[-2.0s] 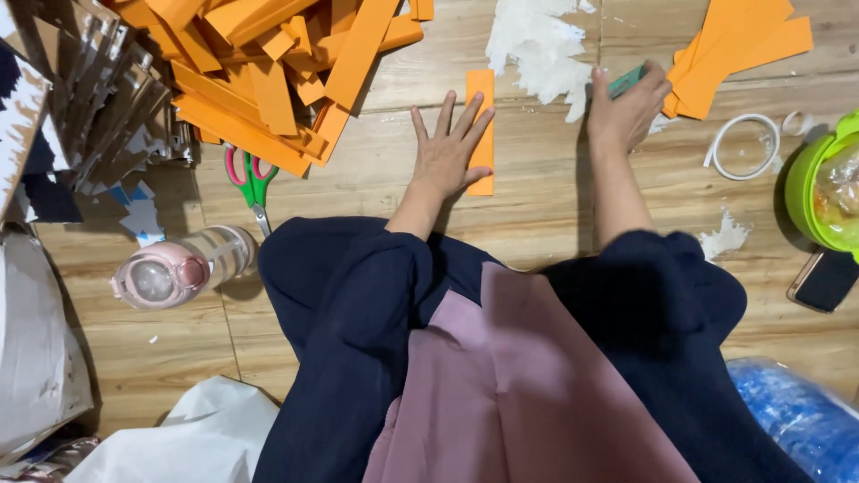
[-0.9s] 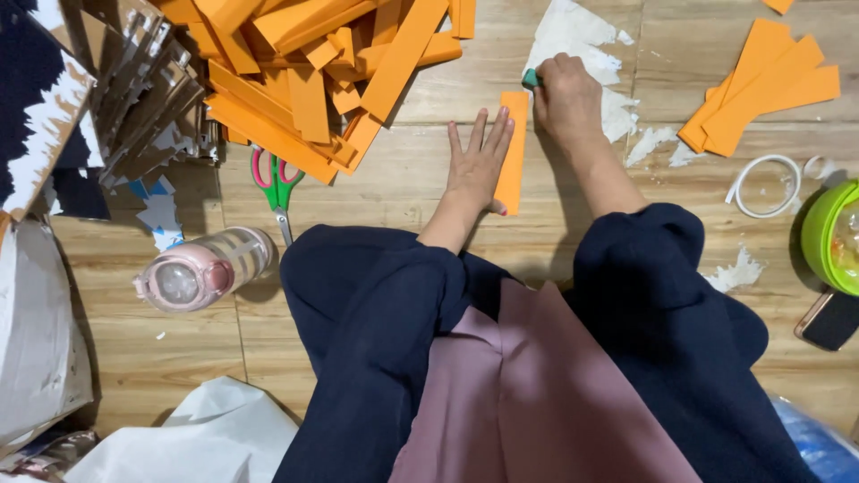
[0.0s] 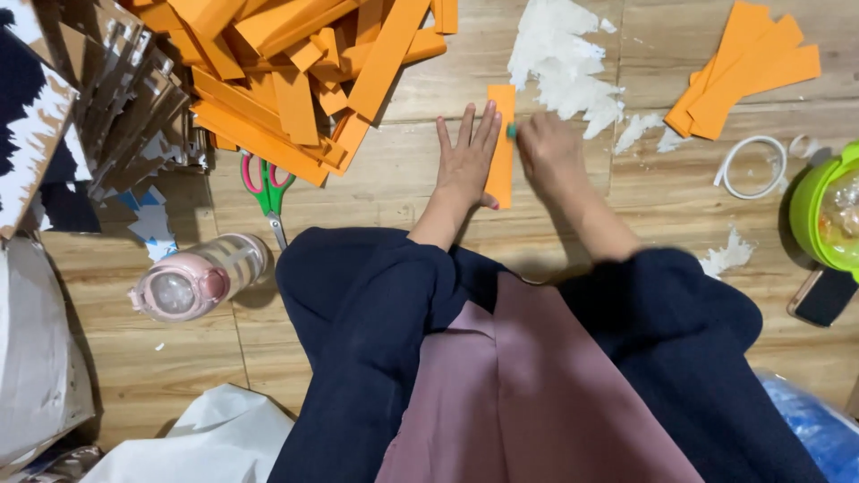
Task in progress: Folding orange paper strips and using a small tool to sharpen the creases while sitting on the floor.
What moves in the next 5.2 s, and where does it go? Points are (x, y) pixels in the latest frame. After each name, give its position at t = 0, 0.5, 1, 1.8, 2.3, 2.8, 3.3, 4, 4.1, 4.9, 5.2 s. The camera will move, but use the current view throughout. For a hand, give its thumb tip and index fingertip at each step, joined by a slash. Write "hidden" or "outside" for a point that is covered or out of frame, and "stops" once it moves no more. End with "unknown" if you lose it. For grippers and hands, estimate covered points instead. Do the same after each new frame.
small green creasing tool: (513, 131) (592, 126) (631, 146) stops
orange paper strip: (501, 148) (472, 168) hidden hidden hidden hidden hidden hidden hidden hidden hidden
orange paper strip: hidden outside outside outside outside outside outside (488, 182) (486, 183) (499, 180) (495, 174)
left hand: (495, 203)/(497, 116) (488, 150)/(489, 147) unknown
right hand: (517, 133)/(523, 136) (579, 132)/(594, 120) (557, 165)/(578, 135) (549, 165)/(567, 133) (550, 163)/(568, 132) (550, 164)/(568, 132) (557, 170)/(581, 140) (495, 180)/(501, 172) (495, 178)/(506, 176) (488, 189)/(496, 190) (491, 181)/(496, 183)

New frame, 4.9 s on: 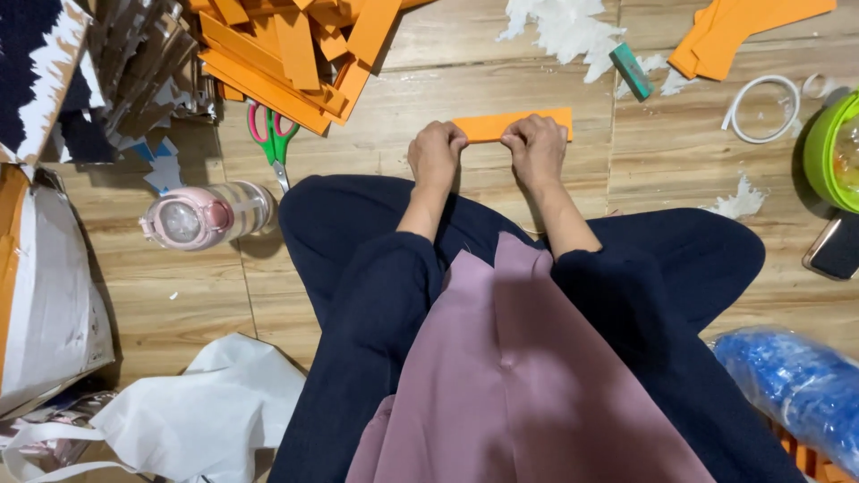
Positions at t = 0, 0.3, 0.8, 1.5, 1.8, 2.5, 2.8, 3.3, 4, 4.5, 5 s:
orange paper strip: (510, 126) (506, 123) (506, 124) (516, 125) (518, 127) (519, 122) (518, 121) (518, 122) (509, 120) (505, 126) (494, 101)
left hand: (464, 142)/(462, 146) (462, 136)/(460, 139) (461, 141)/(455, 138) (528, 191)/(530, 136) (532, 187)/(532, 134) (544, 189)/(543, 126) (548, 186)/(548, 125) (547, 186)/(546, 125) (514, 187)/(493, 128) (469, 145)/(468, 133) (481, 86)/(489, 36)
right hand: (500, 140)/(507, 141) (503, 136)/(507, 136) (507, 136)/(513, 133) (540, 143)/(548, 134) (546, 137)/(550, 132) (562, 133)/(565, 129) (560, 130)/(564, 124) (580, 126)/(579, 121) (517, 174)/(552, 127) (523, 161)/(548, 134) (510, 159)/(509, 155)

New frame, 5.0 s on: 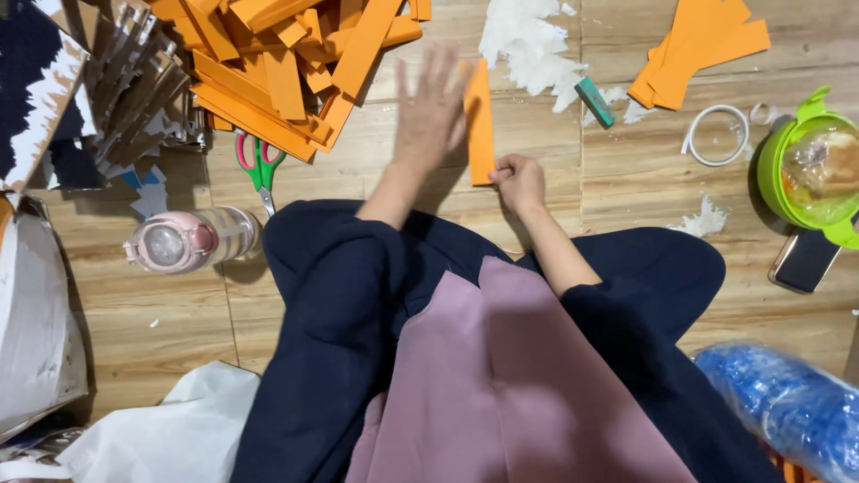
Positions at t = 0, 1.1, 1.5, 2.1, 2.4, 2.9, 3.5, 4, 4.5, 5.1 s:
small green creasing tool: (595, 102) (553, 120) (491, 130) (486, 134) (493, 196) (491, 153) (488, 134) (509, 192) (603, 158) (603, 158)
orange paper strip: (479, 122) (482, 129) (480, 130) (482, 129) (481, 132) (480, 125) (480, 127) (478, 126) (476, 130) outside
left hand: (467, 108)/(472, 62) (485, 185)/(480, 101) (485, 182)/(475, 100) (479, 186)/(476, 98) (477, 189)/(476, 98) (482, 187)/(474, 96) (481, 185)/(473, 95) (483, 182)/(477, 97) (444, 136)/(451, 118) outside
right hand: (496, 177)/(495, 173) (557, 133)/(556, 117) (496, 129)/(496, 118) (492, 133)/(492, 128) (501, 193)/(499, 184) (501, 157)/(497, 143) (496, 133)/(502, 133) (522, 191)/(521, 183) (520, 153)/(534, 117) (506, 147)/(520, 112)

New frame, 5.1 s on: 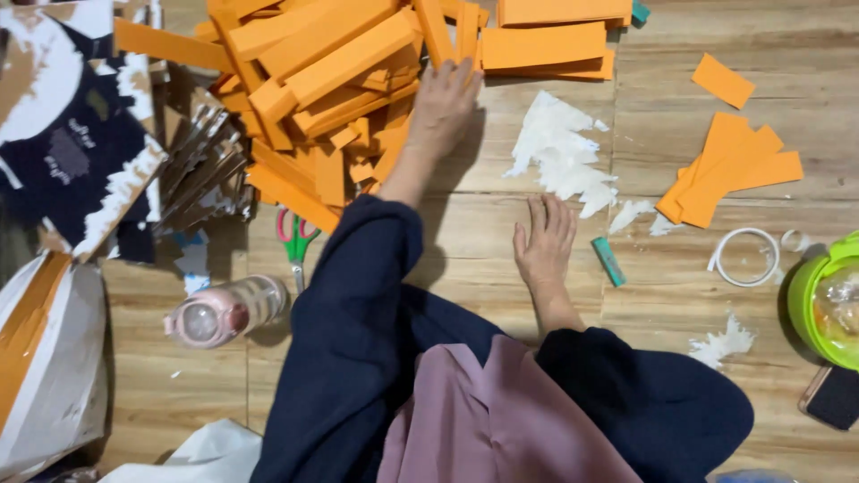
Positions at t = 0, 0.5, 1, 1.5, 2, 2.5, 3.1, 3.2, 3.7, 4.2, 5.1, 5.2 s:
orange paper strip: (544, 46) (540, 46) (543, 41) (541, 38) (525, 31) (514, 216) (515, 248) (512, 244) (511, 239) (497, 245) (504, 238) (504, 236)
left hand: (460, 86)/(473, 66) (488, 61)/(493, 61) (494, 54)/(493, 51) (497, 54)/(497, 48) (493, 46)/(499, 37) (471, 210)/(473, 217) (469, 243)/(457, 200) (474, 244)/(472, 209) (472, 231)/(475, 227) (461, 227)/(467, 220) (468, 242)/(462, 246) (468, 244)/(462, 245)
right hand: (518, 227)/(534, 198) (515, 226)/(530, 196) (516, 224)/(531, 195) (516, 224)/(531, 193) (516, 223)/(531, 194) (596, 202)/(561, 200) (544, 241)/(548, 230) (541, 239)/(547, 225) (538, 237)/(545, 230) (500, 243)/(495, 237) (491, 243)/(504, 247) (491, 243)/(502, 244)

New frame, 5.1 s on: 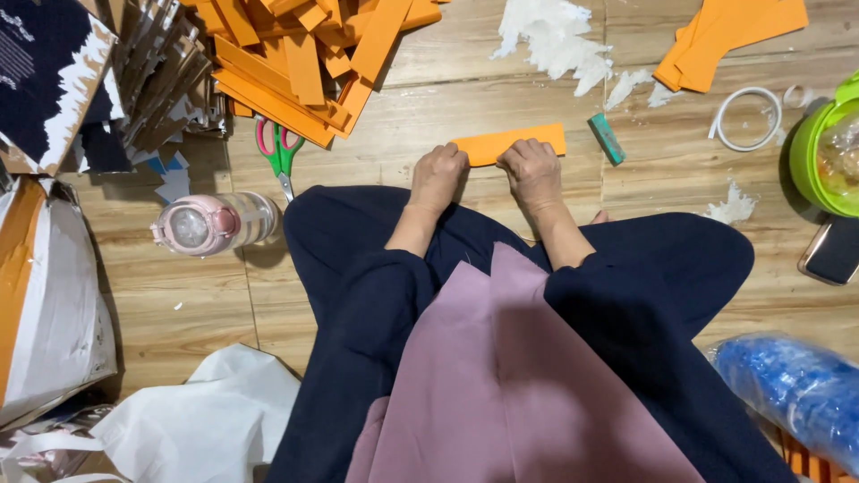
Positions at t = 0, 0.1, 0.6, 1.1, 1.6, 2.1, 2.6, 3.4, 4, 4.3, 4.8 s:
left hand: (468, 160)/(461, 164) (468, 162)/(461, 164) (463, 153)/(459, 157) (457, 145)/(459, 152) (468, 157)/(461, 133) (521, 199)/(522, 143) (526, 194)/(522, 140) (536, 194)/(533, 137) (528, 194)/(533, 140) (520, 184)/(526, 139) (473, 179)/(454, 152)
right hand: (492, 159)/(506, 162) (492, 159)/(503, 159) (497, 148)/(506, 150) (504, 138)/(504, 143) (500, 146)/(513, 145) (531, 146)/(535, 145) (539, 139)/(542, 141) (562, 139)/(565, 135) (531, 157)/(536, 137) (514, 177)/(534, 140) (509, 184)/(543, 145)

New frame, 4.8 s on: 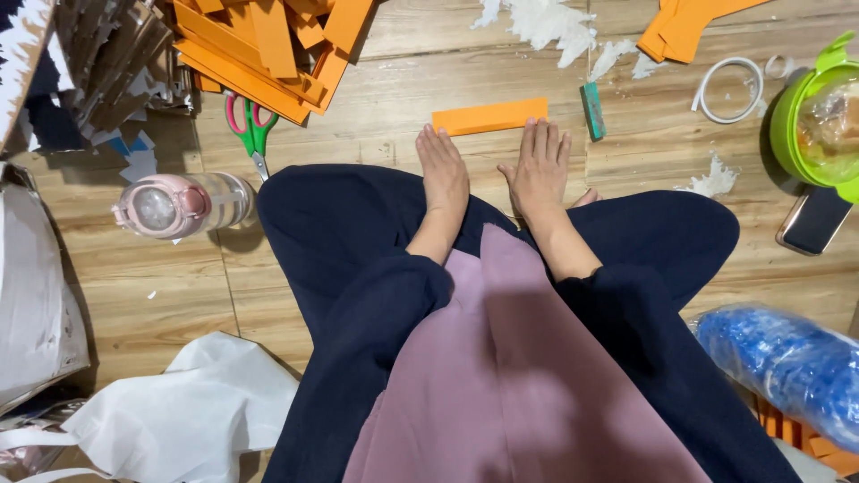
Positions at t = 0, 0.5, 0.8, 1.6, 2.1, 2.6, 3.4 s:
small green creasing tool: (592, 110) (592, 110) (592, 110) (556, 109) (494, 91) outside (505, 150)
orange paper strip: (490, 115) (502, 109) (490, 89) (491, 84) (492, 81) (488, 82) (483, 85)
left hand: (461, 159)/(442, 131) (455, 98)/(451, 97) (481, 94)/(491, 43) (495, 144)/(493, 59) (490, 146)/(486, 58) (488, 144)/(482, 56) (485, 146)/(477, 56)
right hand: (498, 164)/(532, 123) (531, 128)/(539, 123) (504, 138)/(502, 131) (560, 124)/(563, 111) (502, 104)/(503, 96) (506, 11)/(510, 0) (513, 155)/(514, 146)

